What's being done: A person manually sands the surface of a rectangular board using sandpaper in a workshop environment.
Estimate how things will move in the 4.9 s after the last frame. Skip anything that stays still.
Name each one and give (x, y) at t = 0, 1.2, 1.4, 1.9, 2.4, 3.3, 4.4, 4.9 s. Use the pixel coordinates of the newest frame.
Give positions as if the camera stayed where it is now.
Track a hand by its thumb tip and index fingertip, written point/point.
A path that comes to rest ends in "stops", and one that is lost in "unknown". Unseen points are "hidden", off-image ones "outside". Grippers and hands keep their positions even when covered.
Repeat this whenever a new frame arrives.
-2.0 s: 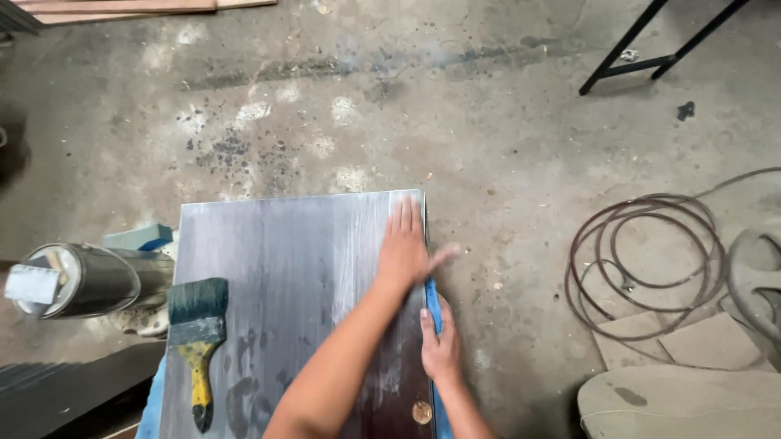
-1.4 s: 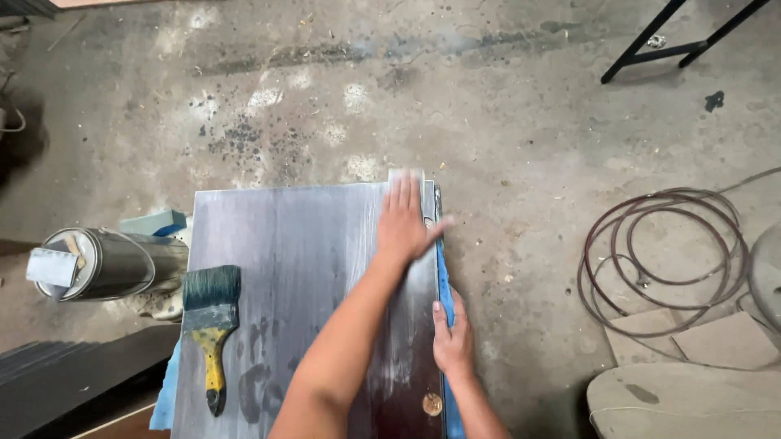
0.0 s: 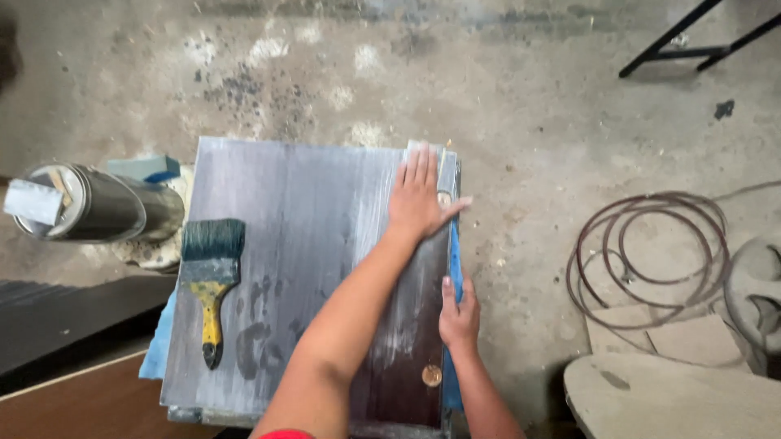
small folded sheet of sandpaper: (420, 159) (415, 216) (417, 154) (413, 192) (405, 198) (396, 333) (350, 400) (415, 319)
left hand: (468, 220)/(433, 167) (463, 270)/(433, 201) (462, 217)/(432, 157) (456, 254)/(432, 187) (455, 254)/(425, 189) (421, 400)/(416, 333) (313, 398)/(317, 373) (297, 334)/(300, 302)
right hand: (446, 278)/(460, 270) (450, 279)/(460, 275) (448, 281)/(460, 274) (450, 281)/(462, 273) (448, 278)/(459, 276) (449, 277)/(458, 266) (364, 398)/(376, 372) (408, 349)/(405, 305)

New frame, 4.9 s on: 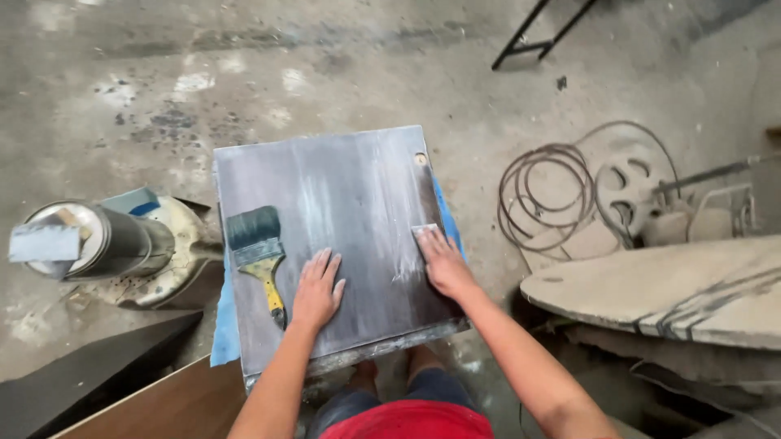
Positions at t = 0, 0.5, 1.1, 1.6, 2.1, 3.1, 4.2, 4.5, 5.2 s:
small folded sheet of sandpaper: (428, 239) (420, 200) (403, 152) (401, 150) (413, 151) (418, 153) (417, 147) (418, 145) (467, 226)
left hand: (342, 281)/(337, 257) (354, 273)/(335, 243) (353, 273)/(335, 242) (354, 273)/(336, 242) (354, 274)/(335, 243) (353, 273)/(334, 242) (354, 274)/(334, 243) (354, 274)/(335, 243) (406, 245)/(401, 213)
right hand: (428, 262)/(418, 231) (396, 225)/(407, 196) (382, 172)/(393, 145) (383, 169)/(391, 142) (393, 168)/(405, 140) (397, 169)/(408, 140) (402, 167)/(412, 141) (401, 165)/(412, 139) (467, 237)/(463, 216)

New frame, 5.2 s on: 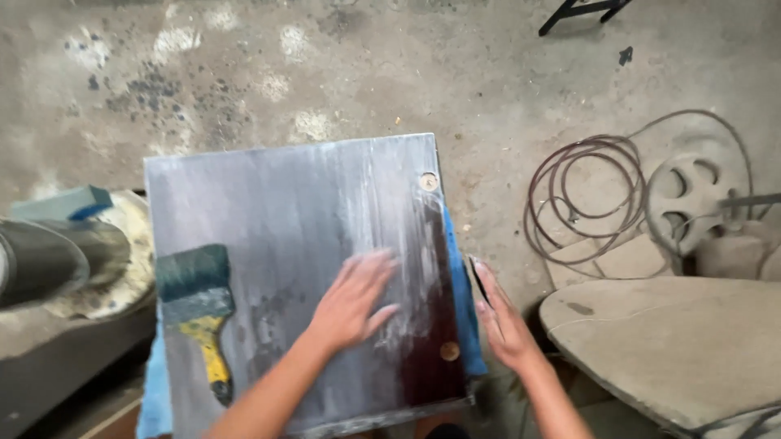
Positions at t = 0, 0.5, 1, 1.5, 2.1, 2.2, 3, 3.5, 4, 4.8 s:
small folded sheet of sandpaper: (481, 285) (516, 312) (464, 208) (427, 219) (423, 247) (423, 223) (411, 201) (407, 198) (427, 248) (428, 230)
left hand: (395, 308)/(392, 262) (425, 232)/(443, 181) (403, 277)/(409, 225) (301, 273)/(274, 228) stops
right hand: (479, 303)/(477, 269) (511, 319)/(508, 292) (453, 234)/(456, 199) (402, 261)/(415, 217) (399, 274)/(410, 233) (397, 254)/(408, 214) (383, 241)/(399, 198) (384, 234)/(399, 196) (397, 278)/(411, 234) (384, 278)/(414, 226)

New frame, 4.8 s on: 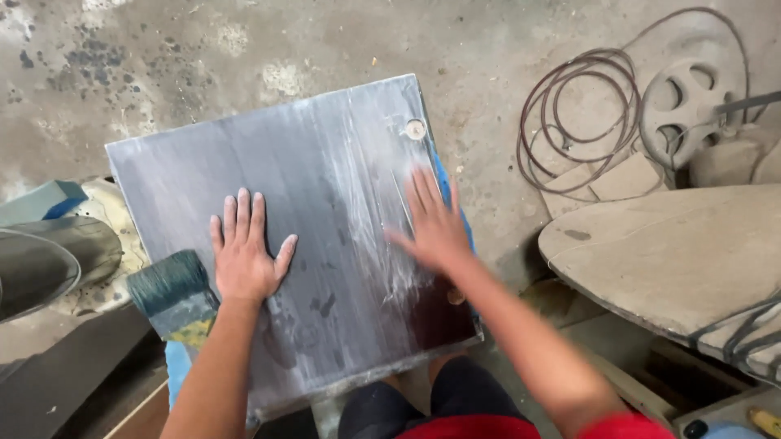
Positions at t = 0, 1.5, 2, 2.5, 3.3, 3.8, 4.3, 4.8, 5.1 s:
small folded sheet of sandpaper: (420, 185) (414, 146) (418, 163) (421, 165) (421, 166) (426, 180) (419, 149) (415, 150) (435, 218)
right hand: (381, 240)/(406, 182) (385, 205)/(406, 150) (391, 214)/(415, 156) (394, 209)/(420, 154) (395, 211)/(420, 156) (399, 225)/(422, 168) (392, 210)/(417, 154) (388, 204)/(415, 149) (405, 263)/(430, 210)

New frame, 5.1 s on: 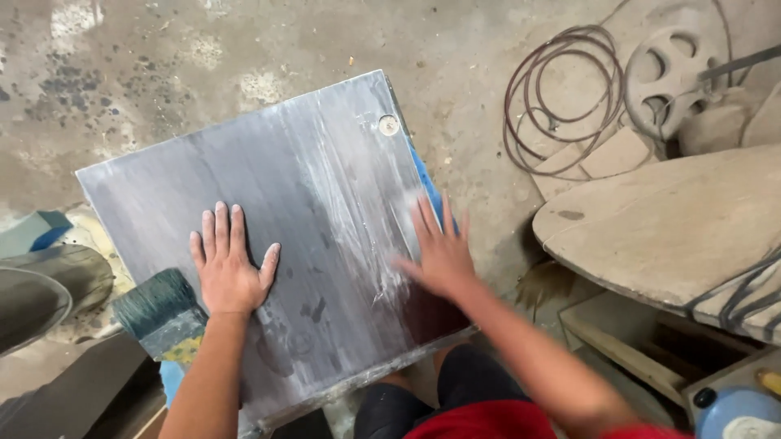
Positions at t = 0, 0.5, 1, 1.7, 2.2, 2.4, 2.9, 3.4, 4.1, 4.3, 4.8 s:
small folded sheet of sandpaper: (417, 212) (406, 182) (416, 238) (393, 187) (376, 167) (397, 228) (401, 245) (395, 262) (410, 285) (382, 214) (387, 201)
right hand: (391, 261)/(412, 205) (378, 226)/(398, 171) (389, 286)/(405, 225) (363, 234)/(384, 175) (350, 224)/(373, 169) (367, 278)/(385, 218) (371, 297)/(390, 236) (360, 315)/(378, 252) (368, 335)/(389, 275) (345, 274)/(368, 212) (355, 264)/(374, 204)

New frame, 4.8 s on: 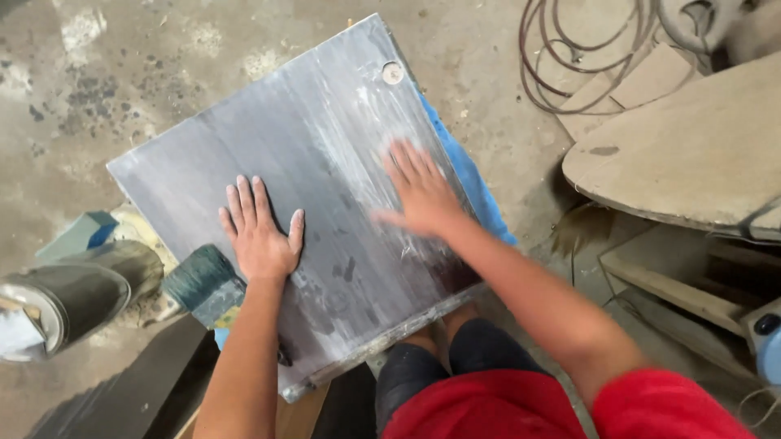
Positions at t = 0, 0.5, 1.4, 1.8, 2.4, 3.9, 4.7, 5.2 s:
small folded sheet of sandpaper: (400, 156) (395, 151) (445, 211) (451, 215) (447, 210) (426, 160) (453, 228) (449, 226)
right hand: (376, 224)/(387, 160) (371, 218)/(381, 157) (434, 265)/(436, 204) (437, 269)/(438, 210) (438, 269)/(442, 211) (405, 230)/(420, 165) (434, 279)/(443, 217) (435, 277)/(440, 219)

